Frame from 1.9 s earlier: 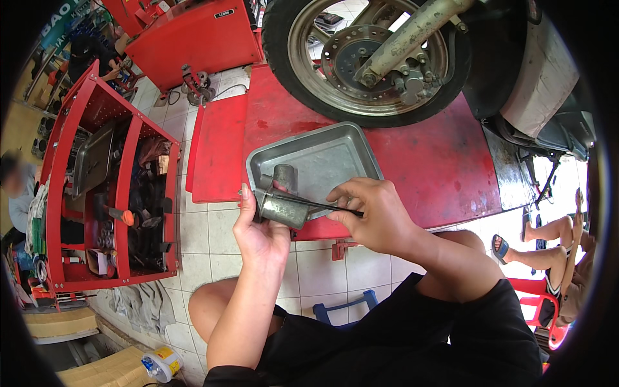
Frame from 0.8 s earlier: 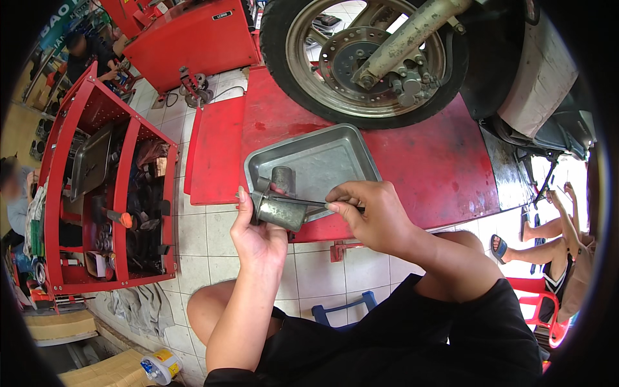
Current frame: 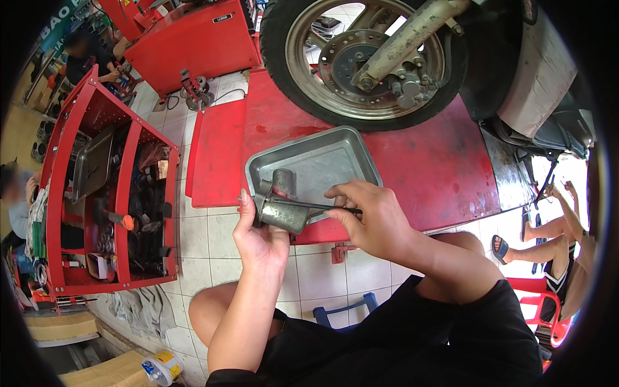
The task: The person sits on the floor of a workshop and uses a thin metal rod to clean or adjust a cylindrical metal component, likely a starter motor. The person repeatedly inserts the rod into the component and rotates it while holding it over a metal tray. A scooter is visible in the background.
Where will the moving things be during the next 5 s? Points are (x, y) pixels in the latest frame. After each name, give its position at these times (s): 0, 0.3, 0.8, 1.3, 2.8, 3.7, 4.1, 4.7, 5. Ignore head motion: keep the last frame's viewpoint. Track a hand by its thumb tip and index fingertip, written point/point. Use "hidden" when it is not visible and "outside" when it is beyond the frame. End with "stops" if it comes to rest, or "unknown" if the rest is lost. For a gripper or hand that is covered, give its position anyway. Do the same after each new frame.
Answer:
thin black metal rod (screwdriver shaft): (334, 208) (333, 210) (334, 212) (335, 209) (336, 214) (336, 216) (330, 213) (323, 231) (318, 229)
right hand: (336, 212)/(334, 196) (335, 212)/(330, 198) (336, 214)/(331, 198) (339, 213)/(332, 199) (339, 220)/(329, 208) (328, 224)/(338, 209) (336, 220)/(337, 210) (325, 225)/(327, 244) (323, 230)/(321, 243)

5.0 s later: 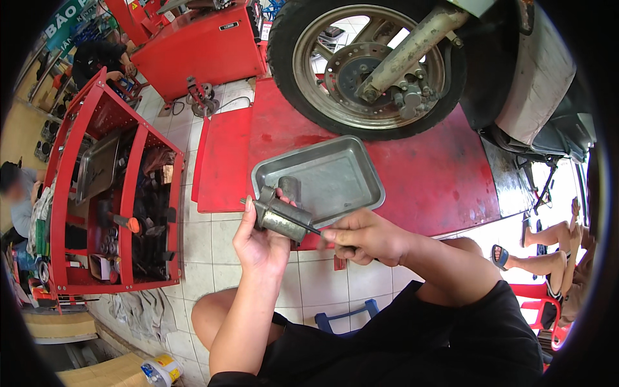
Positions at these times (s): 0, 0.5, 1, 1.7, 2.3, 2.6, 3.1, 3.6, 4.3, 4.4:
cylindrical metal starter motor: (281, 218) (288, 222) (287, 218) (281, 215) (297, 222) (314, 221) (305, 223) (304, 210) (317, 215) (316, 216)
thin black metal rod (screwdriver shaft): (322, 234) (335, 222) (328, 239) (369, 170) (345, 196) (341, 193) (352, 161) (332, 228) (337, 237) (336, 237)
left hand: (244, 201)/(265, 190) (252, 203)/(270, 194) (249, 201)/(267, 191) (240, 195)/(262, 193) (260, 202)/(276, 192) (279, 202)/(301, 193) (275, 199)/(296, 194) (257, 203)/(298, 193) (287, 200)/(315, 199) (287, 201)/(314, 200)
right hand: (327, 235)/(325, 248) (335, 225)/(343, 226) (327, 233)/(327, 253) (363, 179)/(366, 172) (351, 205)/(347, 200) (346, 201)/(343, 196) (338, 168)/(334, 170) (337, 244)/(330, 226) (339, 238)/(327, 231) (339, 238)/(326, 232)

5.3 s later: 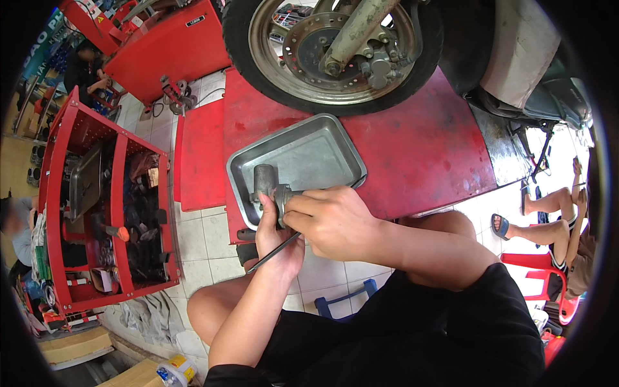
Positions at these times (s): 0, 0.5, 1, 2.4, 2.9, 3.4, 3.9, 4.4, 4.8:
cylindrical metal starter motor: (288, 205) (288, 204) (291, 202) (255, 197) (263, 202) (267, 192) (282, 203) (284, 208) (285, 209)
thin black metal rod (screwdriver shaft): (308, 227) (304, 229) (309, 228) (314, 245) (300, 230) (305, 236) (319, 220) (317, 227) (314, 227)
left hand: (259, 195)/(285, 190) (255, 198)/(288, 195) (256, 197)/(288, 193) (206, 194)/(241, 174) (212, 192)/(257, 172) (212, 192)/(261, 169) (244, 196)/(285, 182) (248, 197)/(287, 188) (250, 198)/(286, 192)
right hand: (303, 229)/(299, 223) (301, 231)/(288, 218) (301, 231)/(292, 221) (294, 237)/(291, 224) (289, 230)/(293, 218) (283, 246)/(276, 223) (304, 230)/(306, 225) (304, 235)/(303, 231) (303, 236)/(303, 232)

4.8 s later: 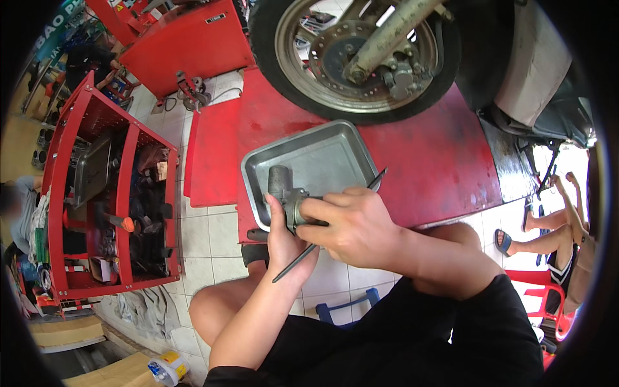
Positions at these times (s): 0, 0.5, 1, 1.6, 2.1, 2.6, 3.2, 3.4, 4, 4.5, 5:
cylindrical metal starter motor: (300, 211) (299, 209) (304, 211) (300, 202) (306, 214) (313, 211) (290, 201) stops
thin black metal rod (screwdriver shaft): (331, 230) (329, 231) (325, 236) (318, 224) (333, 232) (338, 218) (341, 197) (340, 200) (343, 200) (339, 199) (336, 194)
left hand: (266, 197)/(303, 194) (267, 197)/(304, 196) (269, 197)/(308, 195) (263, 201)/(301, 192) (272, 199)/(306, 197) (271, 199)/(305, 191) (244, 199)/(278, 187) stops
right hand: (319, 239)/(319, 234) (317, 234)/(315, 227) (314, 235)/(309, 224) (308, 238)/(304, 224) (318, 238)/(315, 225) (338, 218)/(323, 201) (353, 202)/(344, 197) (353, 205)/(343, 200) (352, 205)/(344, 200) (344, 207)/(333, 192) (348, 200)/(328, 187)

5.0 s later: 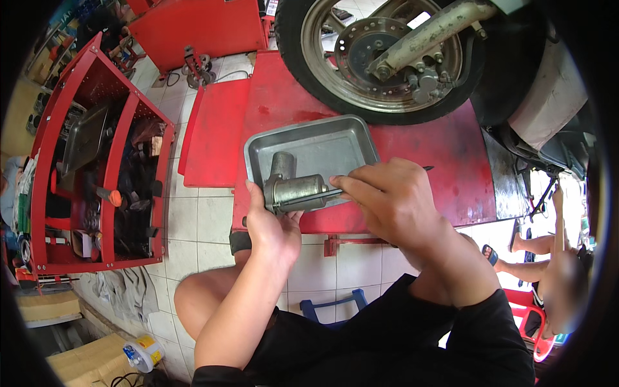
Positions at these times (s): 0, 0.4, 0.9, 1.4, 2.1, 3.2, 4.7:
thin black metal rod (screwdriver shaft): (351, 189) (351, 185) (353, 191) (354, 198) (352, 197) (354, 191) (356, 201)
right hand: (362, 196)/(345, 180) (362, 194)/(344, 176) (365, 197)/(346, 182) (357, 206)/(344, 190) (361, 204)/(350, 185) (350, 196)/(344, 181) (356, 209)/(343, 192)

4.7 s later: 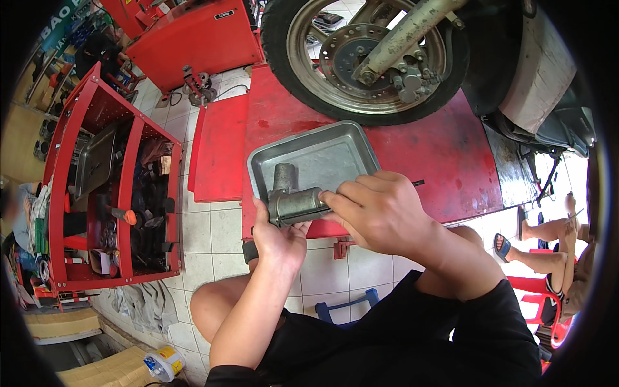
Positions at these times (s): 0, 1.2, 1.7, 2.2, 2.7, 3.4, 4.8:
cylindrical metal starter motor: hidden (283, 205) (295, 212) (318, 164) (410, 119) (420, 134) (347, 152)
thin black metal rod (screwdriver shaft): (349, 204) (369, 170) (347, 245) (376, 183) (392, 184) (412, 183) (365, 167)
right hand: (349, 211)/(336, 197) (350, 191)/(357, 154) (321, 250)/(311, 196) (354, 196)/(324, 163) (441, 136)/(393, 137) (453, 153)/(410, 132) (349, 174)/(367, 153)

